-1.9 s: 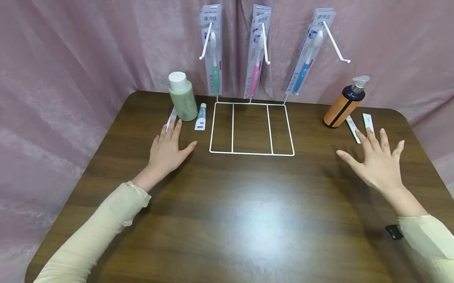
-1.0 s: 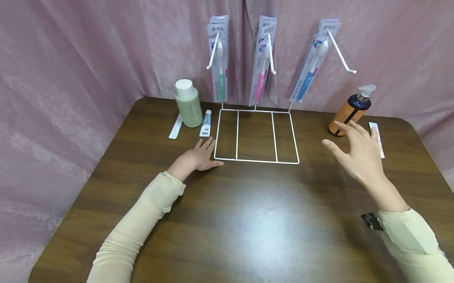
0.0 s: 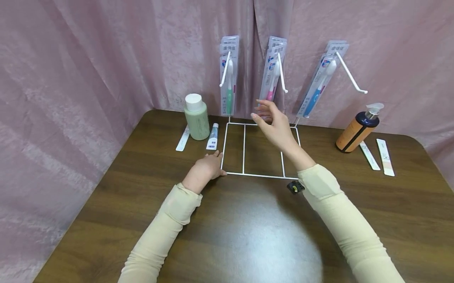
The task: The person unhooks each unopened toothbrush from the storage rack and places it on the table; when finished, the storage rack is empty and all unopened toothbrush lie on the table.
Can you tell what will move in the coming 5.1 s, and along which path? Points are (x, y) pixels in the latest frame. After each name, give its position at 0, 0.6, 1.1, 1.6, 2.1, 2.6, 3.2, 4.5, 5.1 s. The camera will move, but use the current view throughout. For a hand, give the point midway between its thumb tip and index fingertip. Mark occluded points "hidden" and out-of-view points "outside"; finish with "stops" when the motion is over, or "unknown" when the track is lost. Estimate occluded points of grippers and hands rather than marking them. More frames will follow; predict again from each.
packaged green toothbrush: (229, 80) (229, 80) (229, 80) (228, 77) (232, 90) (230, 106) (227, 120) (264, 200) (254, 231)
right hand: (252, 109) (231, 95) (226, 92) (224, 89) (235, 112) (233, 133) (232, 149) (265, 219) (255, 246)

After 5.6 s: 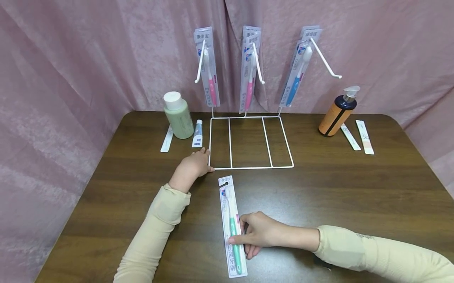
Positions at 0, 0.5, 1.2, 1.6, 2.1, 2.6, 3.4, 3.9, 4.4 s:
packaged pink toothbrush: (209, 70) (209, 70) (209, 70) (209, 70) (209, 70) (197, 70) (211, 84) (211, 94) (209, 109)
right hand: (233, 239) (238, 238) (240, 157) (223, 127) (211, 103) (209, 100) (226, 107) (229, 116) (228, 131)

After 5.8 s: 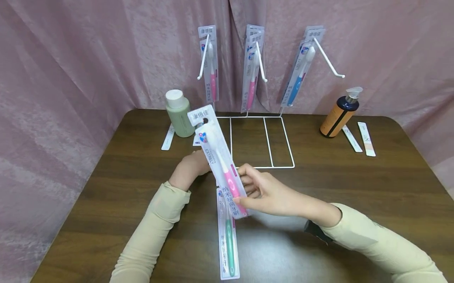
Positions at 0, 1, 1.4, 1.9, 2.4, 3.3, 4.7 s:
packaged pink toothbrush: (220, 163) (264, 222) (255, 222) (243, 223) (238, 225) stops
right hand: (232, 190) (264, 234) (257, 235) (245, 237) (242, 237) (227, 166) (211, 81)

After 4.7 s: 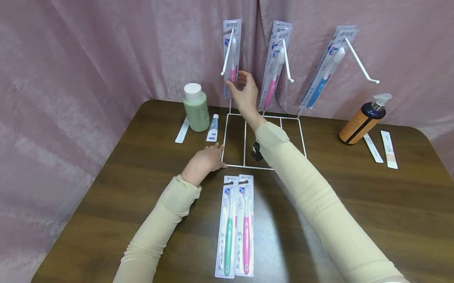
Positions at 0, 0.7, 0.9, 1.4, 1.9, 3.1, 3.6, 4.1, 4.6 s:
packaged pink toothbrush: (231, 61) (233, 68) (235, 71) (235, 82) (235, 95) (233, 129) (260, 169) (273, 203) (281, 223)
right hand: (231, 78) (229, 90) (231, 94) (238, 101) (241, 115) (242, 157) (260, 187) (272, 214) (279, 228)

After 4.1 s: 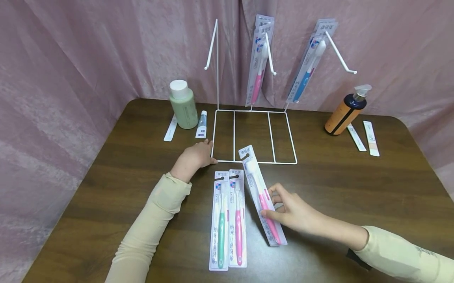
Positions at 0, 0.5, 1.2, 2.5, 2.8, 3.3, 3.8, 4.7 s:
packaged pink toothbrush: (262, 196) (271, 214) (259, 219) (253, 223) stops
packaged pink toothbrush: (258, 67) (258, 67) (258, 67) (258, 67) (258, 67) (258, 67) (258, 66) (263, 79)
right hand: (262, 206) (268, 219) (259, 228) (256, 183) (253, 144) (252, 106) (252, 85) (255, 103)

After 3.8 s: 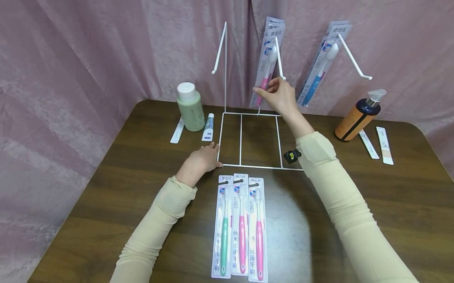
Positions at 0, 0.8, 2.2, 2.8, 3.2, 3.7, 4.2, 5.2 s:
packaged pink toothbrush: (267, 68) (272, 83) (275, 130) (287, 139) (278, 179) (293, 213) (289, 226) (275, 227)
right hand: (260, 88) (263, 107) (272, 148) (280, 162) (277, 193) (288, 217) (284, 229) (278, 234)

